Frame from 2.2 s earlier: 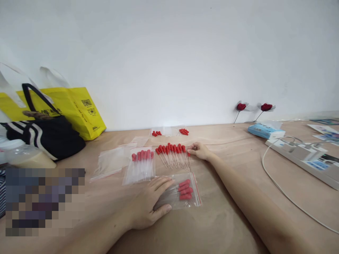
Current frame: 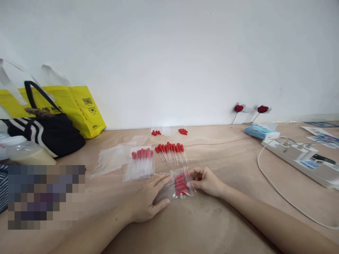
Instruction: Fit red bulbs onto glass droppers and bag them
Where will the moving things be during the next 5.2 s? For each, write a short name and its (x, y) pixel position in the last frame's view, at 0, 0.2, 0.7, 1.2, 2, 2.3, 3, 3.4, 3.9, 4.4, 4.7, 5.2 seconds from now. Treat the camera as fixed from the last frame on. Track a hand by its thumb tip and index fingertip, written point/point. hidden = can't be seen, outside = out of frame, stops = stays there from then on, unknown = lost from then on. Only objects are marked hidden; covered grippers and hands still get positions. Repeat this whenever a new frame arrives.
clear zip bag of droppers: (172, 186) (170, 186) (171, 187) (170, 187) (138, 165) (126, 180) stops
clear zip bag: (111, 159) (111, 159) (111, 159) (111, 159) (111, 159) (110, 158) (131, 152) (177, 191) (181, 206) (188, 213) (183, 196) (180, 196)
left hand: (168, 201)/(173, 178) (167, 201)/(173, 177) (167, 200)/(172, 177) (178, 181)/(180, 167) (139, 155)/(131, 153) (126, 154)/(118, 152) (132, 152)/(136, 148) (173, 197)/(181, 182) (176, 219)/(189, 214) (184, 222)/(197, 207) (181, 204)/(182, 186) (176, 212)/(185, 190)
right hand: (186, 186)/(185, 180) (185, 183)/(186, 182) (184, 186)/(185, 190) (186, 183)/(188, 187) (191, 175)/(190, 175) (191, 176)/(190, 175) (191, 174)/(191, 174) (190, 176)/(191, 176) (190, 180)/(189, 173) (195, 174)/(192, 175) (192, 185)/(192, 186) (195, 184)/(188, 185)

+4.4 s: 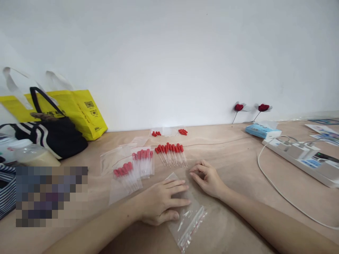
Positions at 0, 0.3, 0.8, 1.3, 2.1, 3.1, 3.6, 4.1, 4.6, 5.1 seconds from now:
clear zip bag: (183, 213) (179, 196) (176, 196) (174, 195) (176, 194) (174, 188) (172, 187) (173, 188) (175, 188) (177, 187)
glass dropper with red bulb: (184, 155) (184, 155) (184, 155) (184, 155) (184, 155) (184, 155) (183, 155) (200, 166) (186, 180) (178, 188)
left hand: (182, 222)/(195, 207) (180, 204)/(180, 186) (174, 212)/(184, 191) (172, 206)/(184, 192) (176, 212)/(183, 188) (168, 204)/(180, 187) (168, 205)/(180, 185) (168, 204)/(178, 181) (171, 202)/(181, 180) (171, 203)/(176, 178)
right hand: (194, 174)/(190, 175) (190, 186)/(191, 187) (193, 184)/(186, 185) (193, 188)/(184, 189) (196, 196)/(184, 199) (187, 153)/(188, 157) (179, 147)/(181, 149) (207, 155)/(207, 156) (197, 172)/(196, 171) (188, 188)/(191, 186)

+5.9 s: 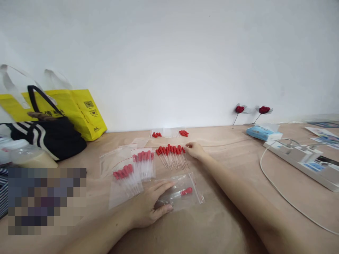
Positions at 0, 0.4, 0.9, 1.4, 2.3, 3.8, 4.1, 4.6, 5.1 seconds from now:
glass dropper with red bulb: (185, 157) (190, 156) (209, 171) (189, 183) (178, 187) (178, 187) (178, 187) hidden hidden
glass dropper with red bulb: hidden (182, 155) (182, 155) (182, 155) (182, 155) (206, 172) (200, 175) (186, 185) (183, 187)
right hand: (185, 148)/(185, 147) (190, 142)/(189, 146) (218, 158)/(217, 162) (199, 179)/(200, 178) (189, 152)/(190, 154) (215, 161)/(215, 164) (209, 166)/(209, 169) (193, 184)/(192, 182) (193, 183)/(195, 186)

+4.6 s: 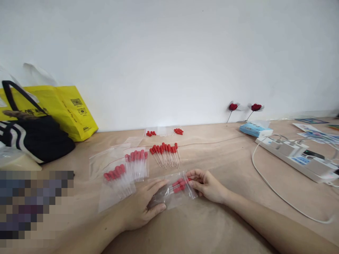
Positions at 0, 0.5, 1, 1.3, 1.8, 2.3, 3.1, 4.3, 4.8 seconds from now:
glass dropper with red bulb: (177, 153) (177, 153) (177, 153) (177, 153) (177, 153) (188, 149) (186, 178) hidden hidden
right hand: (186, 183)/(186, 181) (186, 182)/(188, 185) (184, 189)/(188, 191) (186, 191)/(193, 196) (178, 143)/(179, 145) (190, 135)/(190, 142) (192, 176)/(192, 173) (182, 150)/(181, 151) (178, 146)/(179, 148)

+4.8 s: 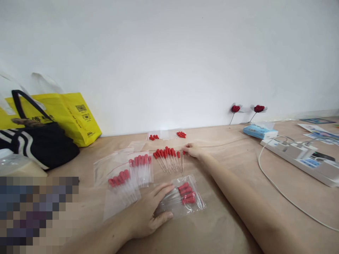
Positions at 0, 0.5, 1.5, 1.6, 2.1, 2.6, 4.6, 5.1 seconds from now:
clear zip bag: (181, 197) (180, 198) (180, 197) (180, 197) (180, 197) (180, 200) (202, 160) (205, 159)
clear zip bag: (111, 166) (111, 166) (111, 166) (111, 166) (111, 166) (111, 166) (107, 164) (173, 183)
glass dropper with red bulb: (183, 159) (211, 172) (205, 182) (201, 184) (185, 192) hidden hidden hidden
left hand: (169, 214)/(175, 187) (170, 213)/(175, 186) (169, 213)/(175, 186) (170, 212)/(175, 186) (172, 213)/(176, 186) (170, 214)/(176, 186) (101, 157)/(95, 152) (162, 174)/(153, 160)
right hand: (182, 149)/(183, 151) (218, 159)/(218, 162) (215, 170)/(212, 172) (212, 174)/(210, 175) (193, 189)/(194, 188) (194, 194)/(196, 197) (197, 173)/(192, 165) (190, 181)/(185, 176)

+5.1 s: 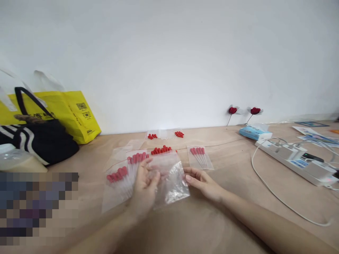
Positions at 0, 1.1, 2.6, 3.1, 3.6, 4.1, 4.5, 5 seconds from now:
clear zip bag: (168, 179) (185, 189) (188, 191) (185, 190) (187, 190) (186, 191) (186, 192) (187, 194)
glass dropper with red bulb: (157, 159) (157, 159) (157, 159) (158, 158) (159, 158) (154, 168) (166, 189) (187, 194)
left hand: (158, 170)/(150, 157) (183, 190)/(176, 183) (177, 197)/(189, 187) (167, 156)/(169, 157) (172, 149)/(170, 149) (149, 161)/(144, 161) (164, 193)/(157, 189) (181, 198)/(175, 190)
right hand: (185, 178)/(181, 173) (178, 217)/(180, 167) (183, 219)/(178, 177) (184, 212)/(179, 181) (186, 215)/(179, 179) (186, 213)/(179, 180) (183, 213)/(178, 180) (181, 218)/(177, 186)

